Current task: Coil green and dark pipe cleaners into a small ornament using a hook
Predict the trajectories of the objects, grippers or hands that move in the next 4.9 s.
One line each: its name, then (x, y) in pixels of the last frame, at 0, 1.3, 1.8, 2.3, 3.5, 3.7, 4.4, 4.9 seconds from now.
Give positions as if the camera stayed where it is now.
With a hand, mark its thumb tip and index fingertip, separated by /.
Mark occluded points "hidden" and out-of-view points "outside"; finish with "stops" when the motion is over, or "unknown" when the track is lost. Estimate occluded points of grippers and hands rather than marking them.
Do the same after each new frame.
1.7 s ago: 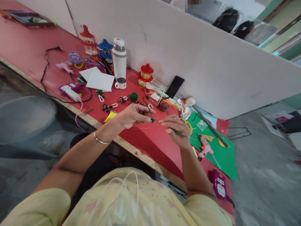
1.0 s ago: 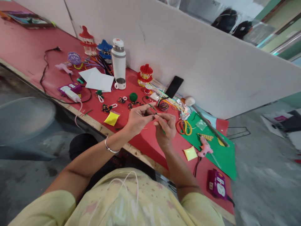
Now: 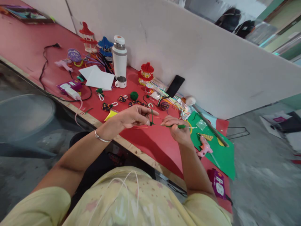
green-handled crochet hook: (180, 126) (178, 121) (179, 121) (178, 120) (168, 131) (161, 134) (173, 131) (172, 126)
small green crocheted ornament: (151, 123) (154, 121) (156, 120) (155, 120) (153, 118) (154, 115) (152, 119) (154, 118)
left hand: (151, 125)/(158, 117) (153, 122)/(157, 112) (154, 121)/(156, 112) (153, 123)/(157, 112) (154, 118)/(154, 108) (156, 116)/(155, 107) (152, 120)/(153, 112) (155, 119)/(157, 111)
right hand: (169, 127)/(163, 126) (170, 121)/(164, 120) (171, 119)/(164, 119) (171, 119)/(165, 118) (157, 127)/(155, 124) (154, 126)/(152, 123) (161, 130)/(156, 126) (166, 121)/(159, 120)

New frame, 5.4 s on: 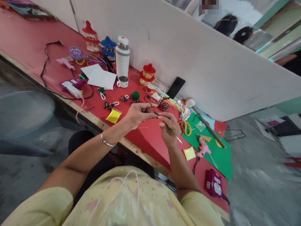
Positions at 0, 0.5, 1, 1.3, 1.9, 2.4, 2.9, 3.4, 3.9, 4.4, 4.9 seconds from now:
green-handled crochet hook: (169, 129) (168, 123) (170, 127) (173, 128) (177, 125) (165, 128) (174, 127) (172, 127) (164, 128) (169, 125) (174, 122)
small green crocheted ornament: (157, 116) (155, 112) (152, 114) (151, 114) (153, 118) (155, 111) (151, 116) (157, 118) (155, 114) (155, 115) (154, 121)
left hand: (160, 117)/(158, 107) (157, 114)/(154, 103) (152, 115)/(155, 107) (152, 115)/(154, 108) (153, 119)/(158, 111) (156, 113)/(157, 106) (151, 116)/(154, 109) (158, 121)/(161, 112) (156, 115)/(156, 104) (156, 117)/(158, 107) (152, 123)/(156, 115)
right hand: (159, 123)/(157, 117) (156, 120)/(154, 115) (157, 125)/(155, 116) (160, 126)/(157, 119) (168, 123)/(162, 121) (157, 121)/(157, 114) (161, 127)/(159, 120) (168, 123)/(160, 119) (155, 122)/(156, 116) (159, 122)/(157, 116) (165, 121)/(161, 120)

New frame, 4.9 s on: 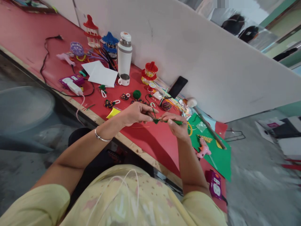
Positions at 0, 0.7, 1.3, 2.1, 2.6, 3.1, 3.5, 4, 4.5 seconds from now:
green-handled crochet hook: (177, 122) (177, 124) (168, 130) (175, 129) (172, 127) (168, 128) (172, 128) (178, 132) (178, 134)
small green crocheted ornament: (156, 121) (156, 120) (155, 116) (154, 119) (157, 119) (159, 113) (155, 114) (155, 118) (156, 117)
left hand: (154, 122)/(158, 115) (152, 119)/(157, 113) (155, 116)/(155, 109) (152, 119)/(155, 113) (157, 120)/(161, 114) (164, 118)/(161, 107) (156, 115)/(156, 108) (155, 119)/(157, 113) (157, 118)/(158, 112)
right hand: (167, 121)/(163, 120) (166, 121)/(163, 122) (160, 124)/(156, 122) (164, 126)/(159, 123) (164, 122)/(160, 119) (159, 123)/(158, 117) (159, 126)/(160, 119) (165, 131)/(164, 123) (165, 129)/(164, 124)

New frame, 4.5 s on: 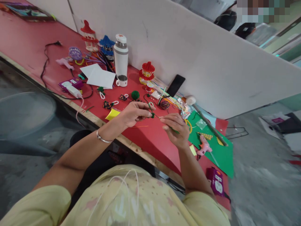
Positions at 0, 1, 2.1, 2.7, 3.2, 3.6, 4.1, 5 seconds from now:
green-handled crochet hook: (174, 131) (162, 125) (163, 119) (168, 123) (173, 128) (174, 125) (169, 121) (160, 118)
small green crocheted ornament: (152, 116) (154, 109) (153, 109) (150, 109) (148, 113) (147, 113) (149, 109) (152, 110)
left hand: (153, 116)/(154, 111) (154, 110)/(156, 103) (154, 110)/(154, 99) (150, 110)/(152, 101) (147, 113)/(153, 105) (146, 114)/(153, 107) (150, 110)/(150, 107) (152, 111)/(151, 109)
right hand: (161, 126)/(159, 121) (156, 119)/(155, 113) (159, 113)/(155, 108) (156, 121)/(156, 114) (159, 125)/(157, 118) (164, 124)/(161, 119) (162, 112)/(157, 112) (154, 113)/(151, 112)

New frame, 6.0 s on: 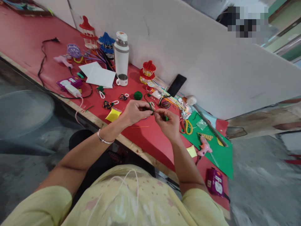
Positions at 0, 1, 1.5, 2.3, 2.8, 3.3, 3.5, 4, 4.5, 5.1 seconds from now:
green-handled crochet hook: (166, 118) (168, 118) (168, 118) (173, 116) stops
left hand: (154, 113)/(154, 111) (154, 112)/(153, 111) (154, 114)/(153, 112) (152, 108)/(150, 105) (151, 109)/(148, 104) (152, 107)/(148, 106) (152, 107)/(149, 106) (153, 108)/(150, 108) (153, 112)/(154, 105) (154, 112)/(154, 104)
right hand: (155, 114)/(153, 114) (155, 112)/(155, 113) (155, 114)/(155, 116) (187, 115)/(167, 110) (180, 112)/(165, 110) (179, 112)/(165, 110) (178, 112)/(165, 111) (177, 112)/(164, 112) (170, 110)/(162, 112) (175, 107)/(166, 113)

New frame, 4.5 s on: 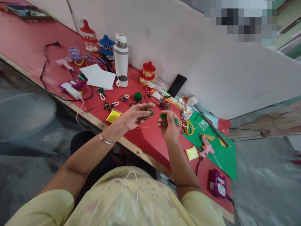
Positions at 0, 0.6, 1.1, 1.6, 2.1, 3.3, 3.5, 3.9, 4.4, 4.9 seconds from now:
green-handled crochet hook: (168, 118) (171, 118) (170, 118) (170, 118) (171, 118) (172, 120) (172, 120) (173, 119) (173, 120) (173, 123)
right hand: (169, 111)/(162, 113) (174, 108)/(166, 114) (173, 109)/(165, 113) (171, 109)/(164, 114) (173, 109)/(165, 114) (173, 111)/(165, 115) (173, 111)/(165, 115) (175, 110)/(167, 115) (175, 110)/(166, 115) (172, 118)/(165, 119)

